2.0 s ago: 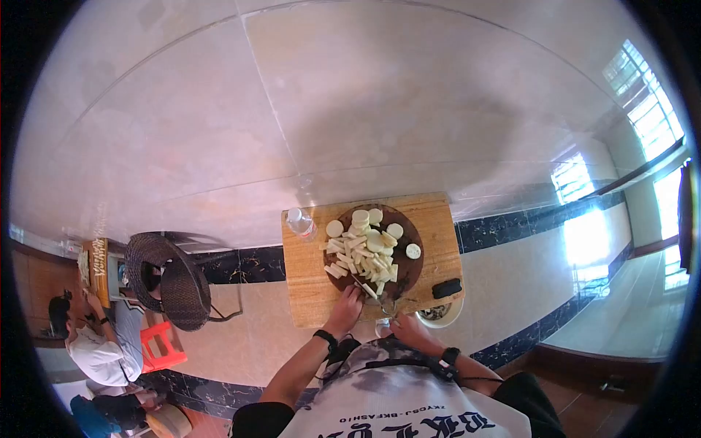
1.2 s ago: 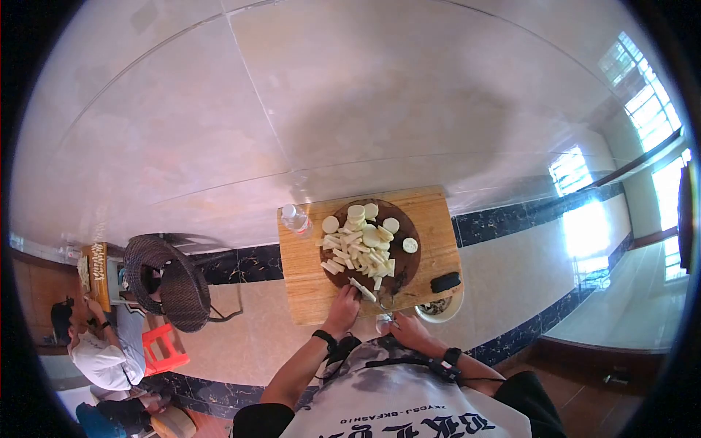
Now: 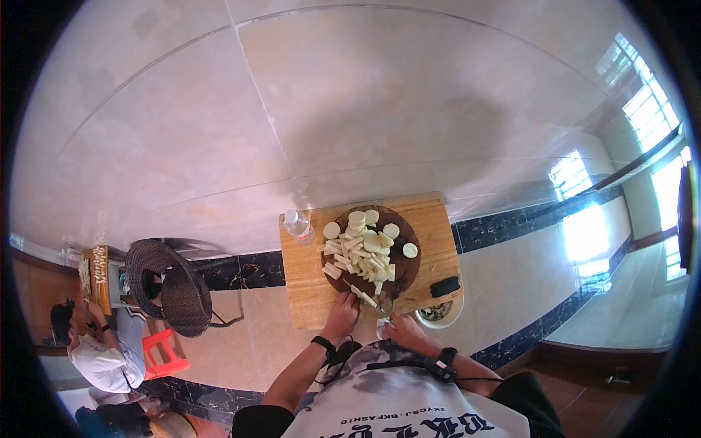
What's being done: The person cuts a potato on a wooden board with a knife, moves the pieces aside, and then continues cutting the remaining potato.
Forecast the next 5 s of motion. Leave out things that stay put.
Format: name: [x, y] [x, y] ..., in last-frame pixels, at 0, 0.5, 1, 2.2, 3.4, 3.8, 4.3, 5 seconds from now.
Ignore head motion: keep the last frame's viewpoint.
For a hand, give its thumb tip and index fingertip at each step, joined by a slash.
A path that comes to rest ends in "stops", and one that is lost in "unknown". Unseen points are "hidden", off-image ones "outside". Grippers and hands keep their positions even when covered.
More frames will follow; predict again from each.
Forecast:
steel cleaver knife: [364, 297] [366, 299] [367, 301] [358, 283] [366, 285] [363, 285] [409, 275] [403, 277]
peeled potato slab: [361, 295] [362, 296] [363, 297] [359, 288] [368, 276] [369, 270] hidden hidden
left hand: [357, 309]/[357, 301] [359, 309]/[358, 301] [358, 307]/[358, 300] [362, 305]/[362, 297] [378, 293]/[378, 286] [382, 286]/[381, 274] [390, 304]/[383, 294] [359, 282]/[358, 275]
right hand: [386, 326]/[395, 326] [387, 329]/[393, 327] [388, 330]/[394, 330] [381, 311]/[388, 307] [397, 305]/[400, 302] [393, 306]/[397, 302] [423, 310]/[428, 311] [419, 311]/[425, 310]

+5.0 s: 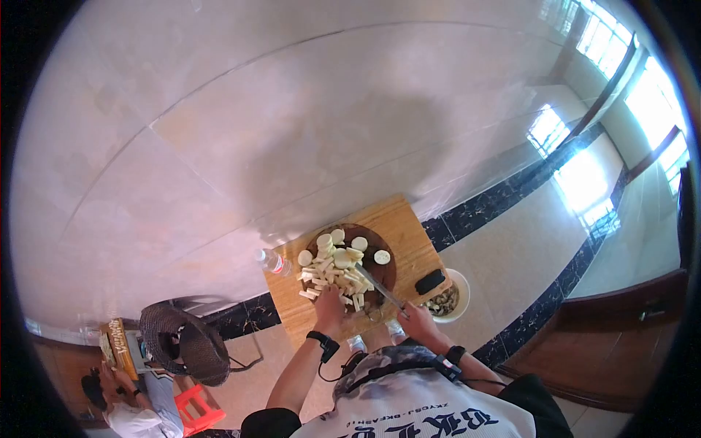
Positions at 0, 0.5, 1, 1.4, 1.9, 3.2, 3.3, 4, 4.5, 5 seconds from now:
steel cleaver knife: [376, 285] [410, 280] [420, 278] [369, 299] [335, 311] [392, 283] [390, 283] [343, 313] [336, 307] [342, 297]
round peeled potato chunk: [381, 257] [385, 257] [376, 262] [324, 298] [321, 324] [374, 299] [376, 298] [337, 335] [334, 332] [342, 311]
left hand: [339, 299]/[336, 293] [388, 266]/[385, 255] [383, 258]/[383, 257] [327, 302]/[324, 297] [317, 327]/[310, 323] [373, 301]/[364, 297] [375, 300]/[364, 298] [333, 333]/[331, 335] [330, 331]/[324, 330] [339, 312]/[331, 309]
right hand: [399, 313]/[406, 310] [425, 311]/[430, 310] [433, 311]/[439, 310] [396, 320]/[400, 316] [362, 330]/[371, 329] [406, 317]/[412, 317] [407, 317]/[413, 318] [376, 329]/[383, 325] [369, 318]/[380, 314] [373, 312]/[383, 309]

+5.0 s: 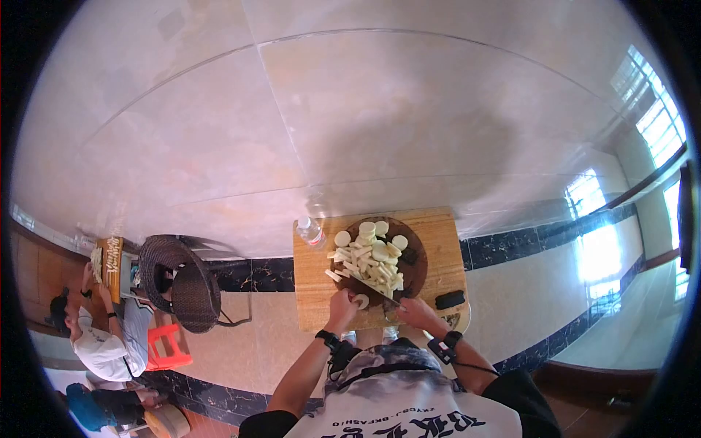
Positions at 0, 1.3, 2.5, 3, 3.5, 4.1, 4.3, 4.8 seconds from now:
steel cleaver knife: [370, 289] [368, 300] [370, 305] [361, 298] [367, 301] [369, 303] [371, 306] [356, 292]
left hand: [360, 302]/[353, 296] [365, 310]/[365, 302] stops
right hand: [396, 313]/[405, 312] [390, 327]/[399, 327] [392, 334]/[399, 332] [385, 325]/[389, 318] [387, 328]/[392, 323] [391, 331]/[398, 330] [394, 333]/[401, 332] [381, 323]/[385, 317]

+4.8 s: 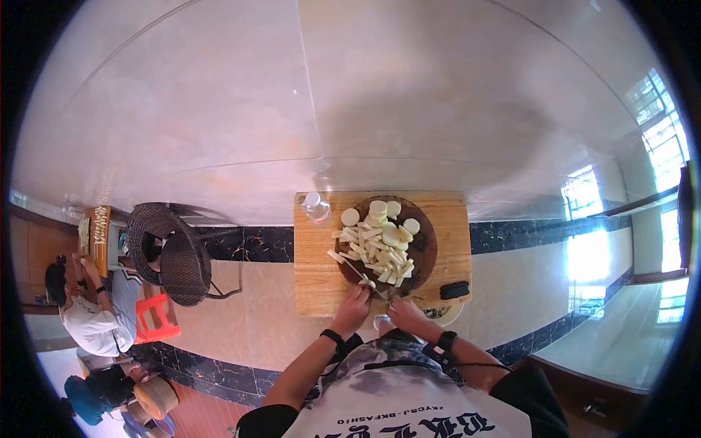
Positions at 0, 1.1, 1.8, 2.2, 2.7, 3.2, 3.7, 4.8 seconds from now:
steel cleaver knife: [363, 278] [375, 292] [367, 284] [374, 281] [369, 288] [371, 290] [363, 281] [369, 291]
right hand: [387, 313]/[391, 306] [396, 326]/[401, 321] [388, 318]/[394, 313] [397, 317]/[403, 313] [391, 321]/[398, 319] [391, 323]/[399, 320] [384, 314]/[389, 311] [389, 323]/[395, 320]

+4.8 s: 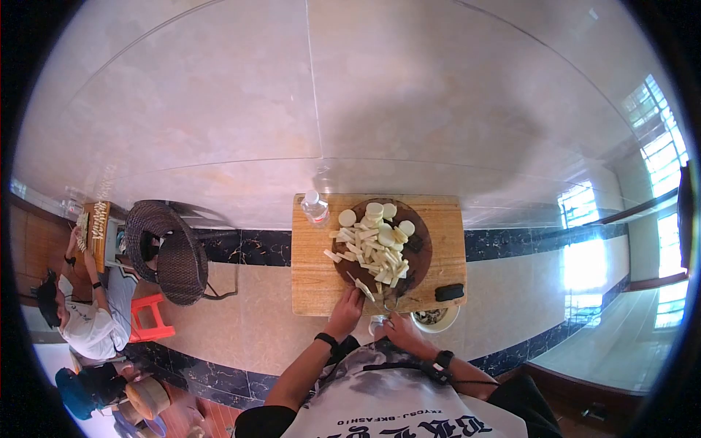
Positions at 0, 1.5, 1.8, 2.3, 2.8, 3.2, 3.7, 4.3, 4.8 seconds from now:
steel cleaver knife: [365, 290] [365, 281] [358, 283] [374, 287] [425, 297] [443, 295] [409, 291] [356, 289] [361, 278]
round peeled potato chunk: [364, 289] [364, 288] [366, 277] [361, 259] hidden hidden hidden hidden hidden
round peeled potato slice: [386, 238] [386, 238] [386, 238] [386, 238] [387, 234] [383, 233] [360, 232] [313, 301] [334, 291]
left hand: [361, 305]/[362, 292] [363, 310]/[365, 297] [377, 306]/[379, 291] [375, 279]/[370, 263] [395, 245]/[390, 237] [392, 243]/[389, 239] [361, 236]/[360, 226] [308, 299]/[311, 294] [328, 286]/[330, 282]
right hand: [384, 322]/[390, 319] [388, 310]/[398, 304] [390, 310]/[393, 306] [401, 308]/[402, 305] [441, 330]/[445, 330] [450, 331]/[452, 333] [425, 322]/[428, 320] [374, 311]/[381, 309] [382, 306]/[388, 302]

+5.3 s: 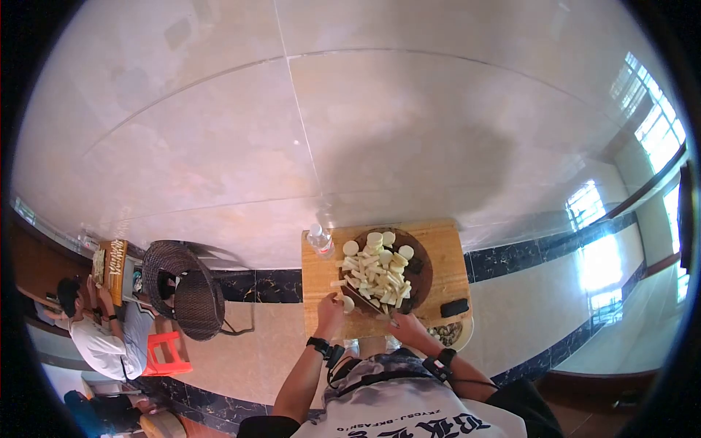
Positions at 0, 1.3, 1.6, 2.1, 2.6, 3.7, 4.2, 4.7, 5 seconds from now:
steel cleaver knife: [363, 300] [402, 292] [400, 299] [380, 309] [377, 308] [371, 308] [373, 314] [363, 306] [370, 308]
round peeled potato slice: [346, 304] [369, 278] [354, 308] [358, 305] stops
left hand: [339, 300]/[338, 298] [360, 269]/[361, 264] [345, 302]/[349, 300] [351, 305]/[350, 306] [364, 313]/[360, 296] [367, 322]/[367, 311] stops
right hand: [389, 325]/[396, 322] [413, 322]/[419, 324] [408, 324]/[415, 325] [396, 331]/[403, 332] [394, 331]/[400, 331] [394, 333]/[400, 332] [396, 338]/[401, 332] [384, 330]/[390, 326] [392, 334]/[397, 330]

